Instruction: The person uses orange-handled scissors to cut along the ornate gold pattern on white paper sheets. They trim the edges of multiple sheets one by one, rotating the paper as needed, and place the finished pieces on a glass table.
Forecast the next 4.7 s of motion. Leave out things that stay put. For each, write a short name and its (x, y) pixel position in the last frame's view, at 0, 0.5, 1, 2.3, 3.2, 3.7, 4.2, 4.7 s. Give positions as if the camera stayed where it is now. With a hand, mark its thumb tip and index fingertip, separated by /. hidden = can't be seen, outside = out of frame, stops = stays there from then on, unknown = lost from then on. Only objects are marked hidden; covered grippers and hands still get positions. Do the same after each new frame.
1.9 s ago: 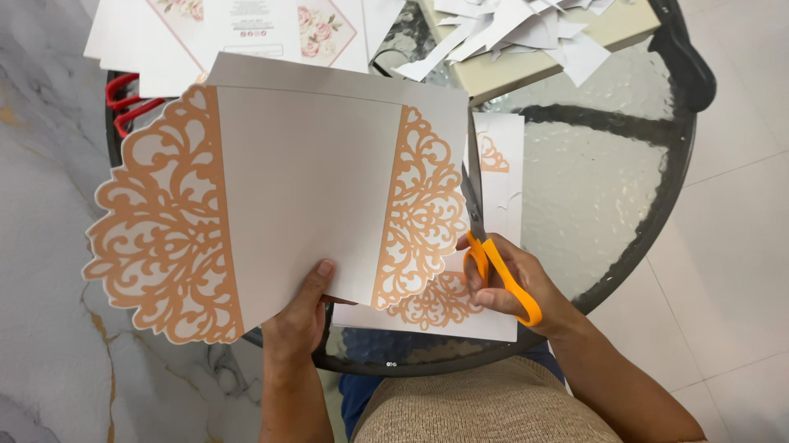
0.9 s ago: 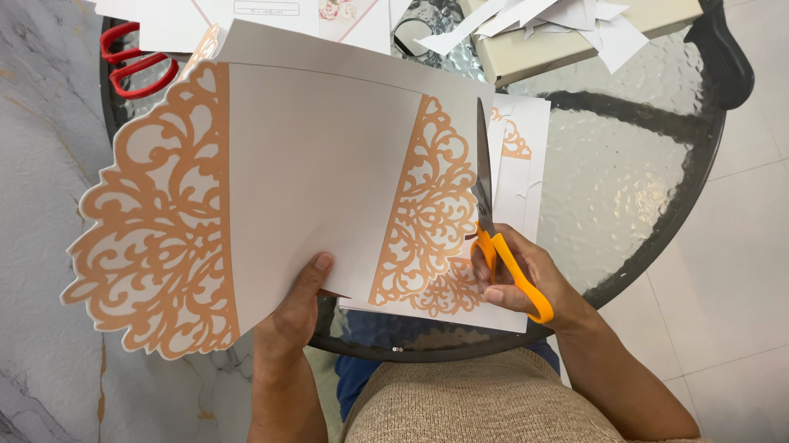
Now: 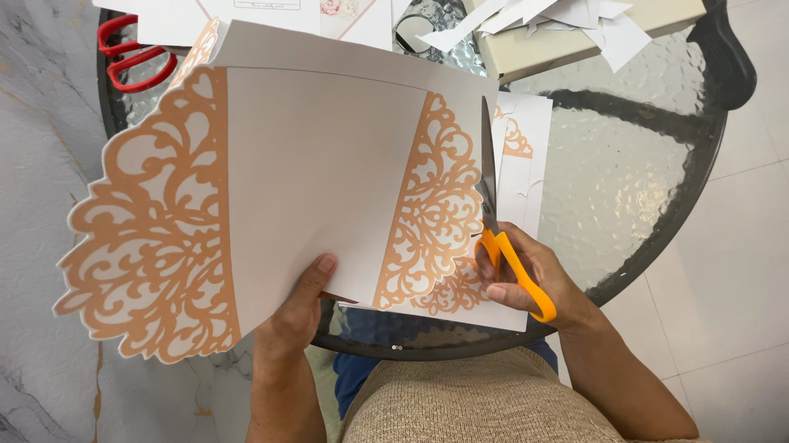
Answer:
orange-handled scissors: (491, 221) (491, 221) (493, 222) (540, 255) (548, 250) (545, 254) (538, 256) (504, 247)
white sheet with two ornate gold lace flaps: (313, 197) (313, 201) (313, 201) (343, 194) (363, 191) (367, 189) (373, 176) (359, 152)
left hand: (324, 260)/(298, 233) (326, 262)/(307, 238) (331, 263)/(317, 242) (331, 265)/(331, 252) (346, 271)/(352, 262) (347, 259)/(343, 250) (359, 258)/(361, 247) (353, 235)/(355, 224)
right hand: (491, 301)/(474, 240) (493, 298)/(475, 240) (494, 298)/(478, 238) (560, 330)/(526, 268) (583, 326)/(526, 261) (572, 330)/(529, 285) (537, 338)/(502, 283) (469, 301)/(464, 245)

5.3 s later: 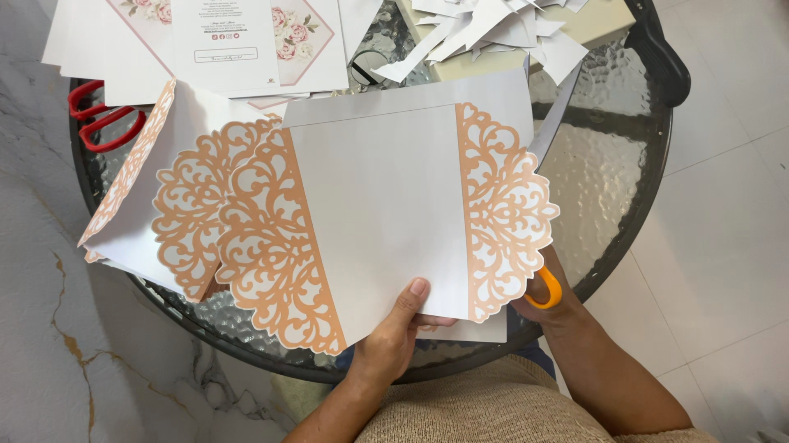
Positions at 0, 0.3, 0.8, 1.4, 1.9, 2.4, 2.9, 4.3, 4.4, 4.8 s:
orange-handled scissors: (528, 221) (530, 224) (537, 219) (577, 210) (583, 203) (595, 166) (593, 153) (591, 193) stops
white sheet with two ornate gold lace flaps: (385, 219) (381, 224) (382, 230) (396, 247) (392, 241) (396, 236) (393, 239) (405, 246) (415, 253) (433, 257)
left hand: (422, 285)/(425, 265) (417, 288)/(438, 291) (411, 299)/(429, 298) (416, 308)/(435, 302) (418, 304)/(424, 294) (426, 298)/(412, 291) (427, 298)/(412, 294) (432, 313)/(445, 304) (448, 322)/(463, 314) (477, 323)/(501, 324)
right hand: (506, 280)/(479, 239) (518, 282)/(489, 239) (531, 278)/(509, 248) (617, 290)/(563, 244) (638, 280)/(576, 234) (681, 211)/(595, 185) (688, 179)/(592, 175) (674, 250)/(589, 230) (669, 260)/(588, 238) (658, 260)/(585, 228)

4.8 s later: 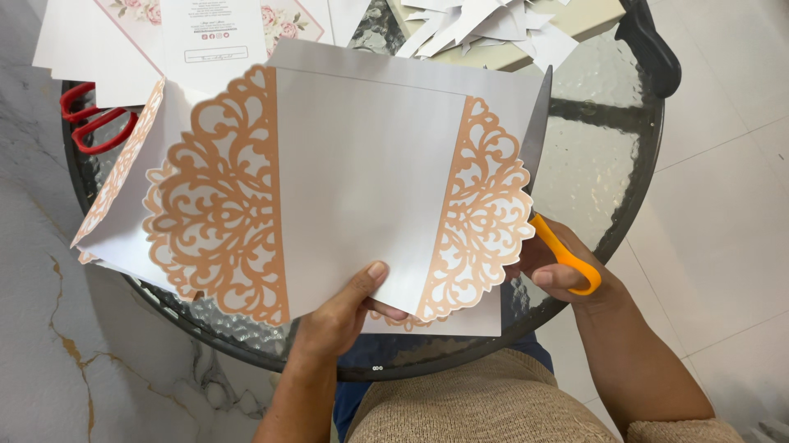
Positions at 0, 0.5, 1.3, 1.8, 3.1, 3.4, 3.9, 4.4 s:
orange-handled scissors: (529, 208) (530, 202) (523, 201) (521, 200) (508, 205) (507, 206) (511, 210) (513, 214)
white sheet with two ornate gold lace flaps: (362, 197) (373, 199) (376, 198) (371, 199) (346, 196) (340, 190) (335, 191) (332, 193)
left hand: (374, 275)/(395, 284) (400, 271)/(418, 281) (405, 266)/(427, 266) (397, 267)/(419, 268) (368, 254)/(337, 285) (339, 253)/(355, 247) (333, 254)/(347, 248) (324, 265)/(335, 263)
right hand: (541, 286)/(501, 234) (523, 265)/(497, 226) (518, 252)/(494, 210) (509, 251)/(494, 211) (509, 266)/(503, 237) (513, 274)/(495, 221) (518, 274)/(498, 222) (521, 284)/(499, 227)

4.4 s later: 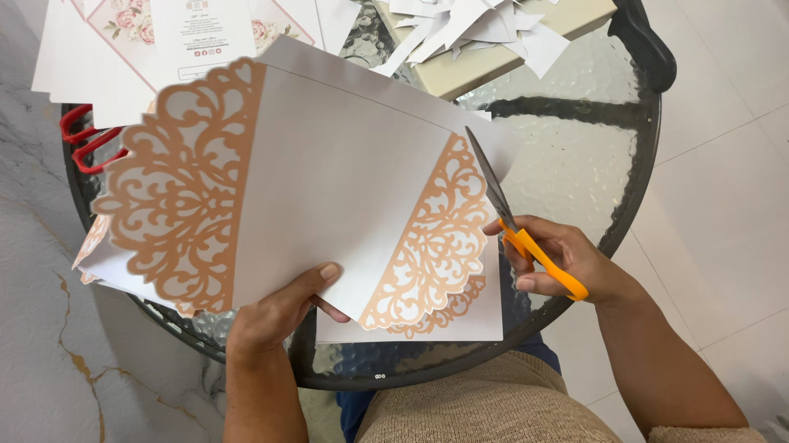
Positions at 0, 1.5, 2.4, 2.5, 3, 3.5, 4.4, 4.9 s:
orange-handled scissors: (508, 219) (525, 216) (515, 211) (515, 209) (511, 205) (521, 208) stops
white sheet with two ornate gold lace flaps: (327, 204) (339, 205) (347, 203) (350, 203) (348, 200) (341, 200) (350, 206) (356, 214)
left hand: (321, 276)/(333, 274) (333, 290)/(346, 270) (350, 280)/(365, 287) (353, 281)/(369, 288) (350, 274)/(365, 283) (346, 272)/(340, 293) (359, 277)/(341, 298) (354, 285)/(371, 286)
right hand: (518, 289)/(494, 233) (551, 278)/(504, 229) (539, 282)/(498, 238) (534, 284)/(495, 240) (522, 271)/(496, 227) (539, 267)/(503, 218) (557, 268)/(508, 226) (553, 280)/(511, 236)

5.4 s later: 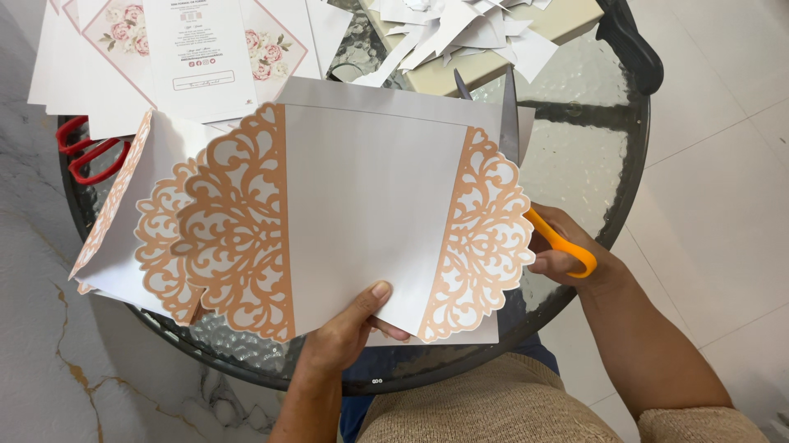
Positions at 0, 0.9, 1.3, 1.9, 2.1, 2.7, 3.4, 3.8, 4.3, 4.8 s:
orange-handled scissors: (518, 197) (519, 197) (520, 195) (522, 202) (524, 202) (533, 202) (542, 203) (543, 202) (537, 207) (535, 195)
white sheet with two ornate gold lace flaps: (367, 219) (376, 221) (360, 212) (348, 204) (346, 199) (352, 194) (352, 193) (366, 199) (369, 211) (388, 213)
left hand: (390, 291)/(389, 313) (395, 289)/(402, 302) (381, 284)/(378, 312) (345, 280)/(361, 281) (337, 282)/(351, 282) (349, 275)/(339, 276) (337, 307)/(342, 276) (365, 275)/(349, 286) (357, 288)/(374, 289) (402, 290)/(414, 309)
right hand: (533, 267)/(498, 232) (530, 257)/(511, 235) (528, 259)/(501, 218) (533, 265)/(508, 216) (539, 266)/(514, 214) (551, 270)/(523, 225) (560, 268)/(525, 214) (566, 268)/(536, 237) (560, 278)/(520, 237) (542, 255)/(521, 238)

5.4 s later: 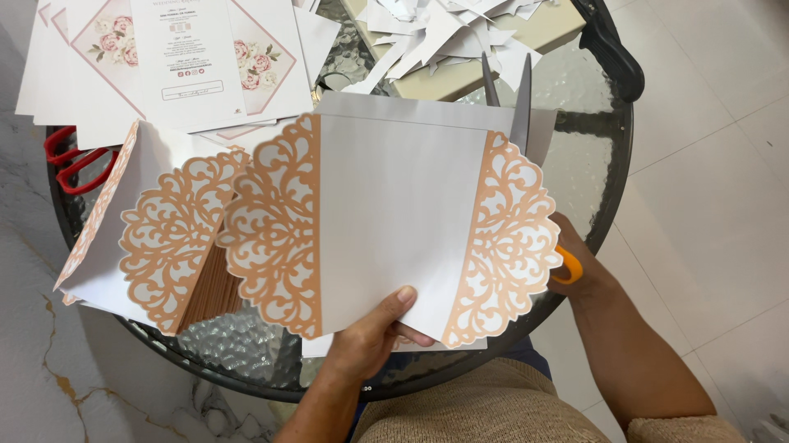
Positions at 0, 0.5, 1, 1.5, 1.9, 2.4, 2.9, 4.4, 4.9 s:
orange-handled scissors: (528, 201) (526, 198) (532, 202) (529, 202) (478, 179) (430, 167) (425, 174) (447, 159) (448, 159)
white sheet with two ornate gold lace flaps: (394, 221) (370, 214) (363, 213) (352, 211) (316, 156) (232, 98) (243, 127) (289, 120) (300, 117)
left hand: (411, 295)/(411, 285) (375, 288)/(360, 308) (357, 287)/(374, 295) (340, 283)/(354, 286) (305, 233)/(298, 200) (217, 164)/(199, 158) (231, 169)/(219, 176) (283, 183)/(280, 200) (292, 179)/(293, 193)
right hand: (511, 243)/(503, 225) (528, 261)/(507, 226) (545, 271)/(513, 208) (555, 270)/(513, 212) (490, 252)/(470, 214) (446, 242)/(413, 192) (441, 252)/(410, 201) (445, 231)/(432, 196) (443, 223)/(432, 191)

